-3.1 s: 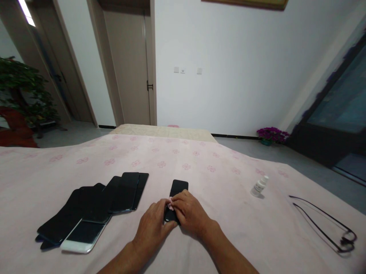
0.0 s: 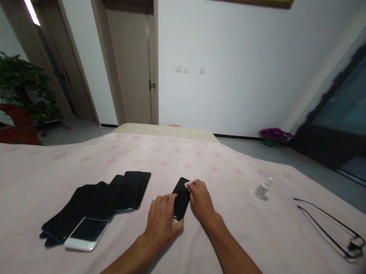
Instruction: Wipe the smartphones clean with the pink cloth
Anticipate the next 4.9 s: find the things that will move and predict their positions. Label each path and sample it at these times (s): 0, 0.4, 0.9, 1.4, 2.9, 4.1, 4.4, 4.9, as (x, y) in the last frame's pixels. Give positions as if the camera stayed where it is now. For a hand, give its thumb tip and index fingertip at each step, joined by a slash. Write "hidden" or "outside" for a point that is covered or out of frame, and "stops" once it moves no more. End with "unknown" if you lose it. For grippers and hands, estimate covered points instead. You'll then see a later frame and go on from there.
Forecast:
small pink cloth: (188, 185) (186, 185) (185, 186) (193, 180) (175, 179) (174, 179) (174, 182) (174, 184)
left hand: (176, 216)/(178, 197) (173, 220)/(177, 204) (173, 218)/(176, 206) (166, 199)/(170, 196) (175, 216)/(179, 202) (176, 217)/(179, 203) stops
right hand: (192, 190)/(185, 187) (192, 190)/(184, 188) (190, 186)/(184, 183) (195, 178)/(194, 174) (180, 182)/(172, 180) (180, 182)/(171, 180) (180, 185)/(171, 184) (179, 187)/(171, 187)

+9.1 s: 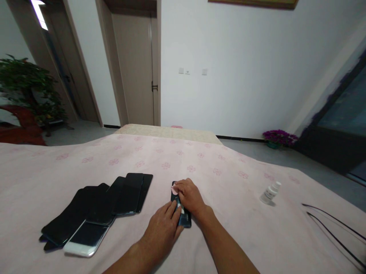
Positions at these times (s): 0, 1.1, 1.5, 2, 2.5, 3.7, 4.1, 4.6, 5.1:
dark blue smartphone with white sticker: (181, 204) (183, 197) (185, 203) (183, 193) (183, 208) (181, 204) (180, 205) (179, 205) (179, 209)
small pink cloth: (174, 190) (197, 179) (197, 179) (202, 177) (191, 179) (187, 195) (184, 200) (183, 185) (173, 188)
left hand: (179, 223)/(182, 207) (192, 211)/(185, 206) (176, 198)/(190, 190) (171, 203)/(174, 187) (182, 228)/(173, 213) (182, 228)/(185, 207) (180, 227)/(184, 209) (176, 227)/(183, 214) (172, 227)/(181, 217)
right hand: (179, 190)/(172, 193) (199, 180)/(195, 175) (199, 179)/(196, 174) (203, 177)/(201, 171) (193, 183)/(189, 176) (194, 199)/(186, 198) (192, 203)/(183, 203) (191, 189)/(183, 185) (179, 192)/(171, 195)

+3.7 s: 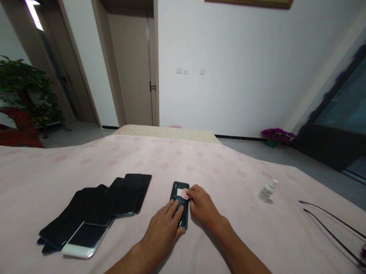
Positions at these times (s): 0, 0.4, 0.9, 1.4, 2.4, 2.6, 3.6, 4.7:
small pink cloth: (185, 194) (183, 199) (182, 184) (172, 187) (176, 217) (178, 224) (187, 218) (179, 215)
left hand: (181, 227)/(184, 207) (178, 226)/(183, 209) (175, 227)/(182, 213) (171, 227)/(180, 216) (164, 229)/(167, 232) (163, 230)/(167, 231) (180, 229)/(183, 226) (166, 214)/(168, 210)
right hand: (193, 198)/(184, 198) (190, 203)/(181, 203) (190, 188)/(182, 185) (178, 192)/(170, 194) (188, 224)/(174, 222) (188, 231)/(174, 227) (192, 215)/(188, 211) (195, 210)/(190, 210)

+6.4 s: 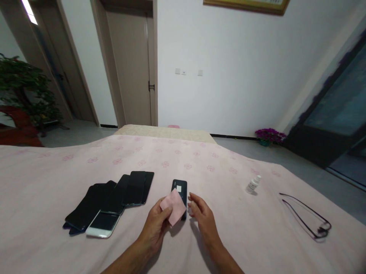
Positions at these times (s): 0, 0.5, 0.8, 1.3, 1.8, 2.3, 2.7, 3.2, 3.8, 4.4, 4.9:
small pink cloth: (174, 207) (180, 214) (176, 218) (188, 204) (184, 207) (182, 208) (182, 210) (182, 210) (183, 207) (185, 199) (184, 180)
left hand: (174, 205)/(174, 198) (178, 212)/(177, 206) (175, 217)/(171, 219) (171, 218)/(177, 220) (172, 220)/(178, 216) (172, 222)/(176, 210) (172, 218)/(177, 210) (170, 218)/(177, 210) (168, 221)/(176, 210) stops
right hand: (190, 202)/(188, 196) (184, 216)/(184, 212) (190, 212)/(186, 210) (191, 206)/(192, 206) (185, 216)/(182, 216) (184, 210)/(178, 204) (185, 211)/(179, 211) (185, 210)/(180, 210) (186, 207)/(181, 209) (188, 197)/(185, 199) (186, 178)/(183, 179)

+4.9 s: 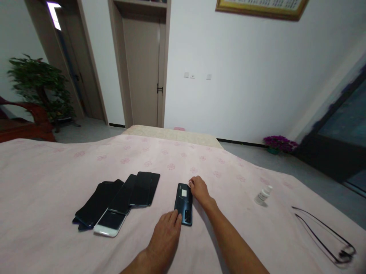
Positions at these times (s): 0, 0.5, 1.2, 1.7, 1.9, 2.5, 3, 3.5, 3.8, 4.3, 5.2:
small pink cloth: (190, 184) (177, 185) (175, 200) (176, 211) (178, 207) (186, 218) (187, 216) (186, 215) (188, 209) (189, 209) (193, 210)
left hand: (172, 226)/(182, 216) (173, 225)/(181, 215) (173, 228)/(181, 217) (174, 233)/(181, 224) (174, 234)/(181, 225) (176, 234)/(182, 227) (176, 233)/(182, 226) (176, 233)/(181, 226) (176, 233)/(182, 225) (176, 233)/(182, 226) (191, 221)/(185, 204)
right hand: (192, 182)/(189, 183) (179, 185)/(177, 187) (177, 199)/(175, 202) (178, 209)/(176, 212) (181, 206)/(178, 209) (191, 217)/(187, 219) (191, 215)/(187, 219) (190, 213)/(187, 217) (192, 211)/(188, 214) (192, 211)/(189, 214) (196, 208)/(192, 208)

